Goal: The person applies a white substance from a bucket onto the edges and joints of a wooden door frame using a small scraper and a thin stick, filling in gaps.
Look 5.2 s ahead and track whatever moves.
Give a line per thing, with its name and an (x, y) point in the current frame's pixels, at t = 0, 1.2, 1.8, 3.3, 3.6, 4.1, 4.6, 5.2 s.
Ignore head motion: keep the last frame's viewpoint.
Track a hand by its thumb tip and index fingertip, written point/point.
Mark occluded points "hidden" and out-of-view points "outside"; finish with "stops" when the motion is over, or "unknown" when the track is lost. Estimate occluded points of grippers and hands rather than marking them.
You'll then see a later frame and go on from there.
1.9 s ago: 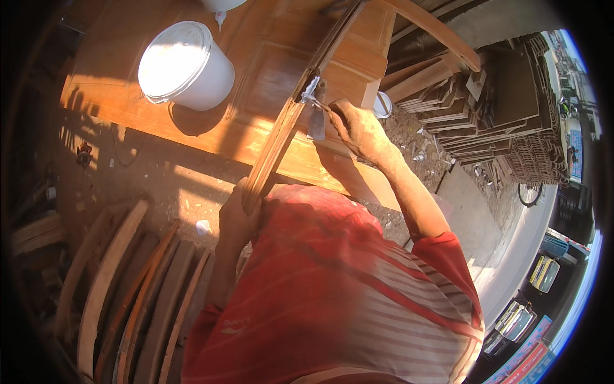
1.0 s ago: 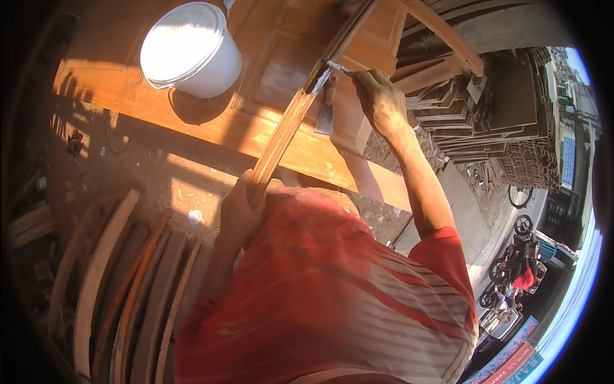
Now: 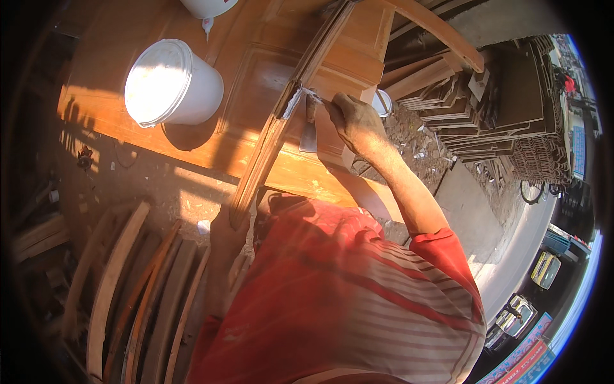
thin wooden glue stick: (321, 100) (298, 99) (301, 116) (272, 82) (255, 87) (199, 48) (171, 96) (183, 75)
white round bucket lid: (156, 81) (156, 81) (156, 81) (156, 81) (156, 89) (137, 86) (130, 80) (133, 86)
left hand: (247, 216)/(234, 200) (254, 218)/(250, 194) (252, 187)/(247, 165) (161, 120)/(146, 111) (157, 117)/(149, 116) (138, 98)/(133, 101) (132, 96)/(132, 100) (134, 102)/(133, 107)
right hand: (327, 110)/(336, 110) (314, 108)/(314, 105) (321, 126)/(319, 122) (287, 94)/(295, 85) (273, 96)/(282, 83) (206, 61)/(216, 58) (190, 82)/(185, 82) (195, 73)/(207, 68)

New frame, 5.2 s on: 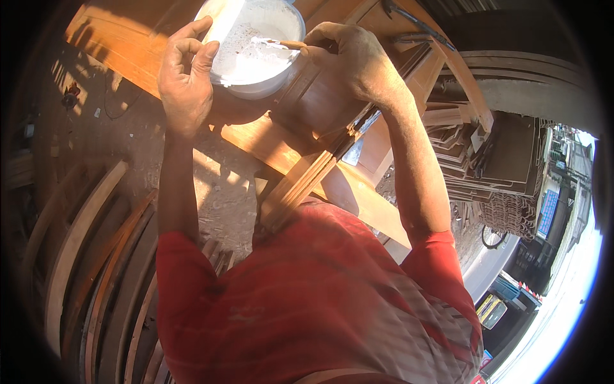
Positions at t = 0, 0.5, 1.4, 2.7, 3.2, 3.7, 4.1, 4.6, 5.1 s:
thin wooden glue stick: (288, 44) (286, 52) (283, 66) (368, 130) (380, 117) (385, 112) (372, 122) (362, 133) (384, 119)
white round bucket lid: (219, 24) (207, 12) (222, 13) (225, 33) stops
left hand: (217, 44)/(208, 49) (196, 40)/(193, 49) (217, 40)/(212, 50) (302, 207)/(283, 172) (296, 201)/(278, 175) (290, 201)/(283, 187) (295, 202)/(282, 174) (293, 203)/(289, 190) (299, 205)/(289, 197)
right hand: (310, 51)/(316, 51) (241, 47)/(242, 44) (305, 83)/(301, 81) (386, 145)/(382, 136) (394, 133)/(393, 128) (396, 132)/(395, 126) (387, 137)/(384, 128) (378, 150)/(375, 140) (396, 139)/(396, 131)

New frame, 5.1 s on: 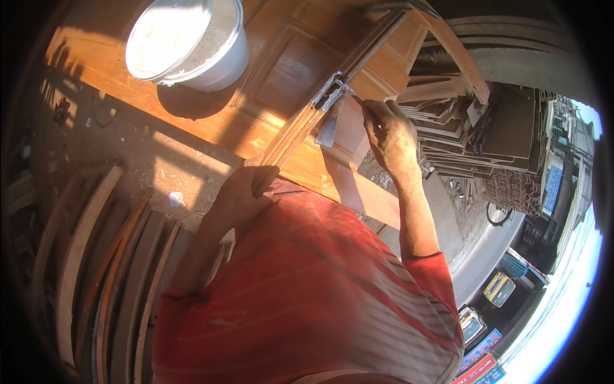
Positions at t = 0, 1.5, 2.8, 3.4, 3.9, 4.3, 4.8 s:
thin wooden glue stick: (353, 94) (357, 93) (340, 124) (337, 119) (336, 117) (327, 110) (346, 90)
left hand: (269, 195)/(258, 187) (262, 203)/(240, 172) (257, 203)/(246, 167) (256, 204)/(247, 173) (253, 206)/(241, 175) stops
right hand: (368, 114)/(368, 106) (371, 110)/(373, 105) (349, 140)/(353, 140) (351, 129)/(351, 127) (345, 130)/(340, 139) (343, 116)/(343, 117) (356, 103)/(358, 102)

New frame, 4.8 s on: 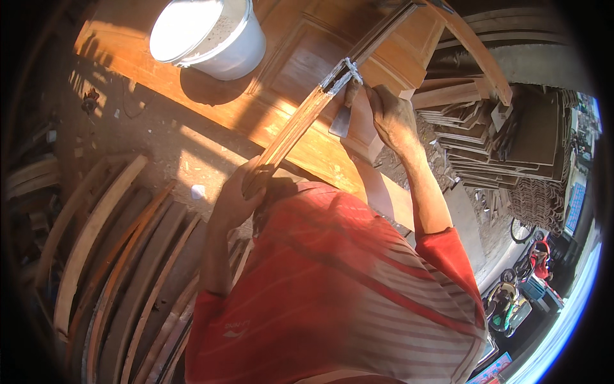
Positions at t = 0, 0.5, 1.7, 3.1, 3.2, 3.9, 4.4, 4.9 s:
thin wooden glue stick: (360, 79) (373, 74) (233, 24) (246, 28) (258, 27) (441, 159) (401, 181) (386, 179)
white round bucket lid: (185, 26) (185, 26) (178, 25) (181, 26) (184, 23) (163, 15) (157, 21) (197, 21)
left hand: (264, 191)/(255, 159) (265, 189)/(258, 158) (258, 204)/(250, 172) (152, 55)/(155, 46) (154, 50)/(159, 42) (135, 47)/(132, 45) (129, 63)/(127, 57) (285, 149)/(261, 115)
right hand: (370, 91)/(373, 92) (382, 86)/(379, 92) (241, 12)/(240, 14) (255, 53)/(251, 49) (265, 54)/(260, 49) (442, 173)/(436, 163) (411, 195)/(406, 187) (401, 196)/(394, 186)

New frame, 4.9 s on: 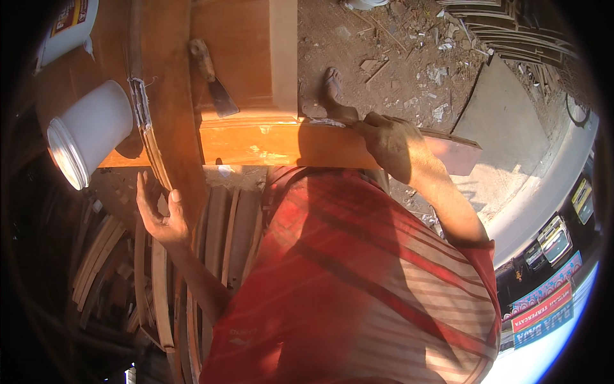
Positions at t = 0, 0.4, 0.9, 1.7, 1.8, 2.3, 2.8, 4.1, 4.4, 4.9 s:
thin wooden glue stick: (336, 123) (339, 122) (334, 124) (345, 123) (351, 118) (354, 99) (354, 115) (368, 129) (365, 123) (347, 90)
left hand: (171, 189)/(140, 175) (174, 188)/(149, 172) (167, 185)/(158, 163) (137, 204)/(147, 180) (148, 217)/(148, 203) (192, 230)/(188, 217) (189, 210)/(164, 204) (198, 205)/(183, 201) (197, 202)/(182, 198) (193, 201)/(168, 190)
right hand: (369, 140)/(353, 127) (372, 140)/(357, 124) (355, 146)/(350, 139) (365, 130)/(373, 128) (367, 126)/(375, 123) (370, 105)/(377, 100) (379, 120)/(371, 107) (389, 143)/(387, 138) (388, 135)/(383, 129) (368, 111)/(367, 98)

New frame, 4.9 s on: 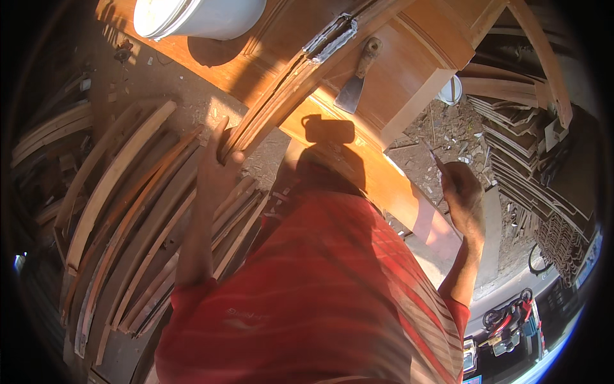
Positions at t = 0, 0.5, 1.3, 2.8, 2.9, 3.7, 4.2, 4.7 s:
thin wooden glue stick: (436, 158) outside (205, 15) outside outside (461, 172) (407, 175) (417, 184)
white round bucket lid: (158, 13) outside (152, 30) outside outside outside outside outside
left hand: (243, 151)/(223, 123) (147, 9)/(154, 10) (125, 56)/(131, 53) (133, 19)/(139, 20) (132, 16)/(138, 17) (138, 43)/(137, 43) (259, 129)/(239, 110) (251, 136)/(239, 118)
right hand: (442, 180)/(442, 171) (304, 14)/(314, 2) outside/(219, 1) outside outside (463, 190)/(459, 180) (422, 190)/(418, 182) (428, 207)/(424, 193)

